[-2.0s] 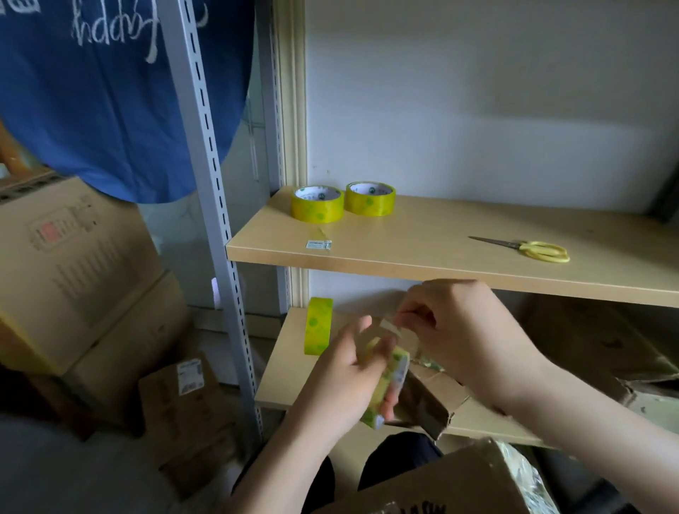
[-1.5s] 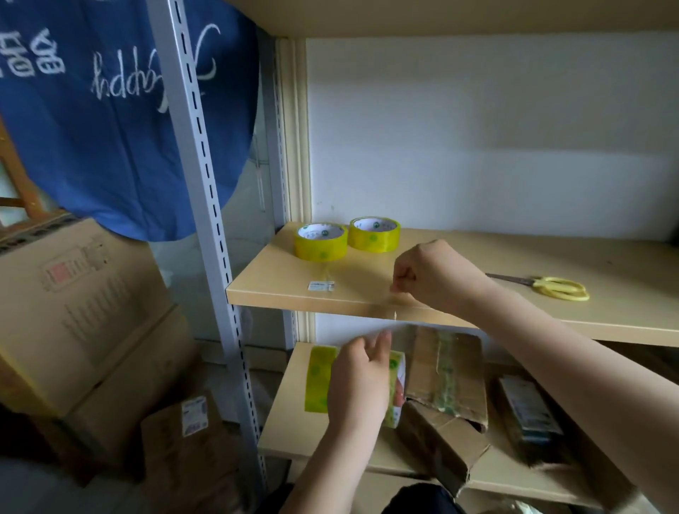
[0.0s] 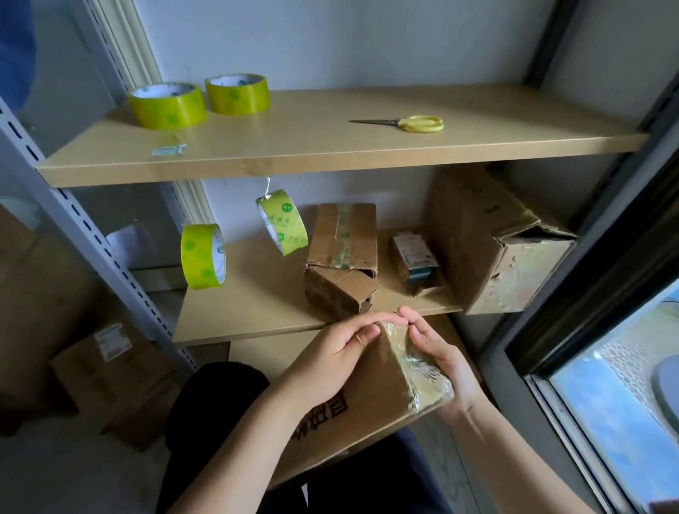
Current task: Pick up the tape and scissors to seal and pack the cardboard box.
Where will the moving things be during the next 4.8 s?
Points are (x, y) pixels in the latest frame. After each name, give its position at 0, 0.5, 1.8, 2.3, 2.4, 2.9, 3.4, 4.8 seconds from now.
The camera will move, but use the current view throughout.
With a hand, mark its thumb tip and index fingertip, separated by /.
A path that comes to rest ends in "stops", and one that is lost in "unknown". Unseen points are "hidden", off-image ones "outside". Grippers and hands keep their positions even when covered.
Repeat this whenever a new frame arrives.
long cardboard box with black Chinese lettering: (355, 401) (328, 401) (285, 386) (296, 364) (295, 362) (304, 365) (301, 370) (304, 383)
left hand: (378, 321)/(402, 321) (339, 291)/(352, 292) (309, 350)/(311, 298) (297, 379)/(280, 340) (295, 371)/(274, 331) (301, 337)/(290, 299) (295, 307)/(255, 245) (302, 360)/(280, 320)
right hand: (404, 331)/(392, 313) (355, 301)/(351, 299) (320, 275)/(290, 285) (335, 268)/(301, 293) (332, 290)/(298, 306) (309, 331)/(325, 280) (352, 270)/(341, 233) (304, 337)/(320, 296)

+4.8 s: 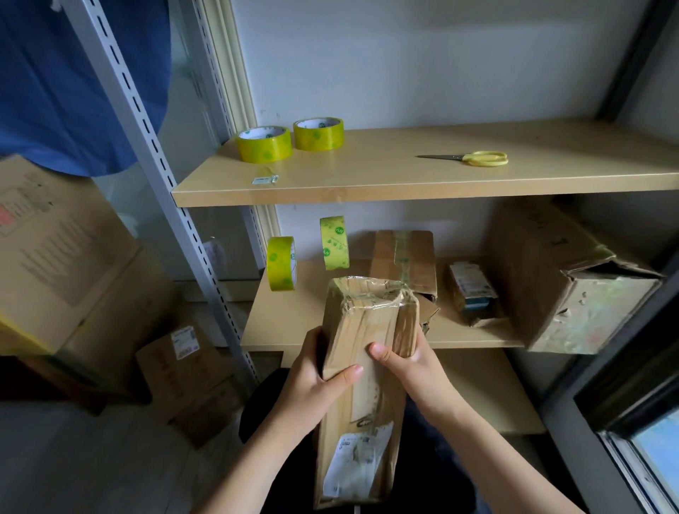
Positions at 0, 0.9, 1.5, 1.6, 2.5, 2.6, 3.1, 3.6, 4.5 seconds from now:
yellow tape roll with green print: (334, 243) (334, 243) (334, 243) (334, 243) (334, 243) (334, 243) (336, 256) (337, 242) (307, 397)
long cardboard box with black Chinese lettering: (364, 390) (365, 394) (368, 363) (362, 379) (334, 409) stops
left hand: (363, 368)/(343, 331) (365, 367)/(342, 303) (400, 388)/(323, 304) (381, 383)/(328, 306) (295, 364)/(305, 319) (305, 270)/(302, 256) (331, 216)/(341, 225) (321, 199)/(330, 201) (301, 324)/(324, 325)
right hand: (366, 347)/(380, 313) (365, 360)/(370, 308) (362, 360)/(421, 275) (375, 358)/(413, 272) (365, 223)/(367, 221) (343, 203)/(347, 206) (331, 208)/(332, 218) (329, 183)/(338, 200) (325, 286)/(300, 293)

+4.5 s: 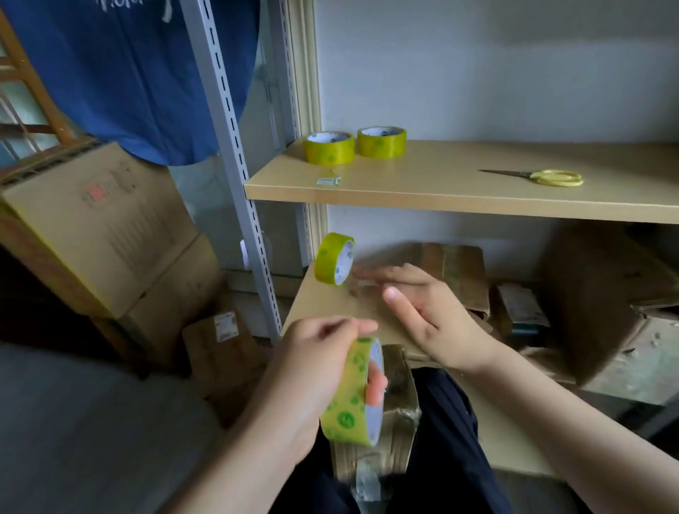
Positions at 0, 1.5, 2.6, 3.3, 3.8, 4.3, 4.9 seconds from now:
yellow tape roll with green print: (353, 391) (378, 489) (392, 508) (322, 410) (333, 340) (358, 310) (401, 362)
long cardboard box with black Chinese lettering: (388, 427) (388, 427) (361, 428) (384, 365) (387, 330) (395, 318) (423, 359)
left hand: (355, 320)/(376, 324) (373, 418)/(372, 409) (393, 450)/(393, 459) (347, 339)/(331, 366) (350, 290)/(347, 313) (372, 273)/(381, 301) (411, 337)/(413, 369)
right hand: (382, 286)/(354, 291) (353, 332)/(352, 333) (338, 379)/(342, 371) (370, 294)/(383, 311) (356, 283)/(360, 283) (378, 274)/(380, 277) (432, 300)/(421, 300)

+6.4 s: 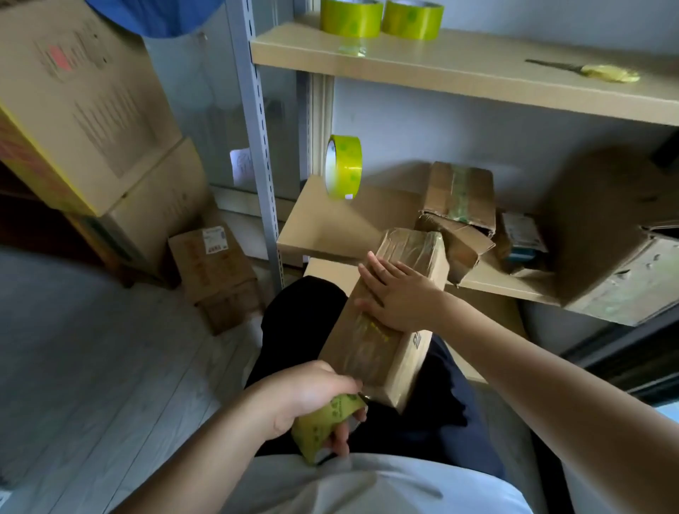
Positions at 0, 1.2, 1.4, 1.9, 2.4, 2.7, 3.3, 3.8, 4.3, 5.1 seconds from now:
yellow tape roll with green print: (327, 423) (274, 336) (237, 241) (208, 213) (348, 248) (408, 247) (343, 275) (305, 250) (319, 229) (312, 233)
long cardboard box with black Chinese lettering: (384, 323) (385, 302) (356, 257) (366, 245) (409, 235) (420, 276) (433, 292) (434, 300) (442, 291) (425, 286)
left hand: (362, 380)/(362, 417) (316, 293)/(311, 329) (295, 189)/(279, 232) (273, 168)/(223, 198) (381, 208)/(352, 231) (446, 215)/(416, 239) (377, 253)/(348, 255) (356, 235)/(311, 224) (359, 212)/(317, 206) (348, 214)/(313, 209)
right hand: (359, 296)/(365, 261) (346, 339)/(305, 267) (305, 268)/(277, 159) (377, 235)/(381, 164) (462, 192)/(446, 154) (459, 206)/(465, 185) (503, 267)/(498, 253) (518, 304)/(506, 296) (522, 312)/(507, 304) (498, 310)/(495, 293)

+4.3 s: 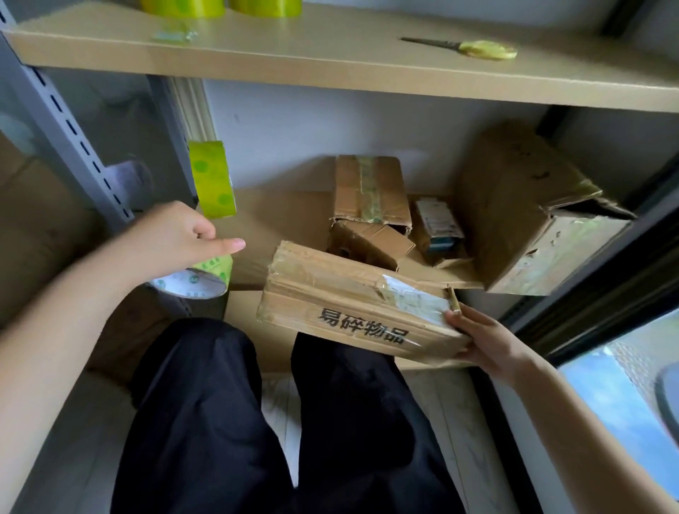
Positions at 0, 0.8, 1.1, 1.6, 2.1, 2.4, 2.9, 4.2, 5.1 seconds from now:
yellow tape roll with green print: (193, 278) (187, 282) (230, 293) (231, 294) (246, 319) (237, 307) (218, 281) (119, 246) (222, 208)
long cardboard box with black Chinese lettering: (366, 305) (349, 303) (351, 301) (355, 297) (368, 306) (369, 304) (358, 281) (263, 269) (277, 256)
left hand: (244, 244)/(183, 249) (234, 246)/(179, 254) (235, 268)/(224, 273) (251, 261)/(229, 274) (237, 312)/(233, 301) (239, 300)/(243, 305) (251, 245)/(223, 274) (104, 149)/(143, 215) (228, 131)/(247, 198)
right hand: (448, 315)/(433, 306) (424, 318)/(419, 296) (417, 318)/(399, 283) (393, 322)/(383, 294) (310, 319)/(317, 272) (298, 335)/(288, 294) (293, 260)/(287, 241) (270, 190)/(262, 220) (287, 152)/(260, 143)

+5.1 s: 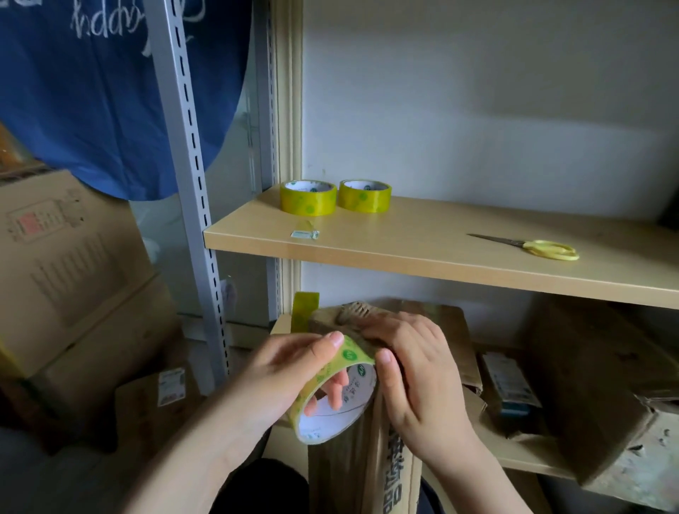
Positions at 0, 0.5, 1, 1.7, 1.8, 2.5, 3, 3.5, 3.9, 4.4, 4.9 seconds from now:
yellow tape roll with green print: (332, 390) (339, 425) (350, 421) (375, 416) (373, 415) (379, 414) (358, 477) (349, 458) (376, 414) (369, 297) (361, 302)
long cardboard box with black Chinese lettering: (366, 435) (371, 424) (381, 438) (387, 456) stops
yellow-handled scissors: (530, 246) (530, 246) (530, 246) (538, 246) (544, 250) (477, 405) (529, 378) (526, 241) stops
left hand: (348, 331)/(350, 380) (352, 355)/(337, 415) (376, 353)/(382, 360) (395, 349)/(406, 372) (394, 349)/(405, 372) (399, 349)/(410, 371) (371, 420)/(375, 441) (365, 399)/(370, 418) (389, 361)/(391, 375) (375, 245)/(373, 275) (367, 249)/(370, 278)
right hand: (384, 341)/(360, 325) (406, 331)/(380, 334) (385, 340)/(384, 295) (567, 250)/(568, 262) (556, 275)/(563, 286) (501, 429)/(465, 451) (535, 397)/(516, 398) (546, 226)/(561, 242) (386, 356)/(391, 361) (379, 237)/(367, 242) (350, 242)/(369, 204)

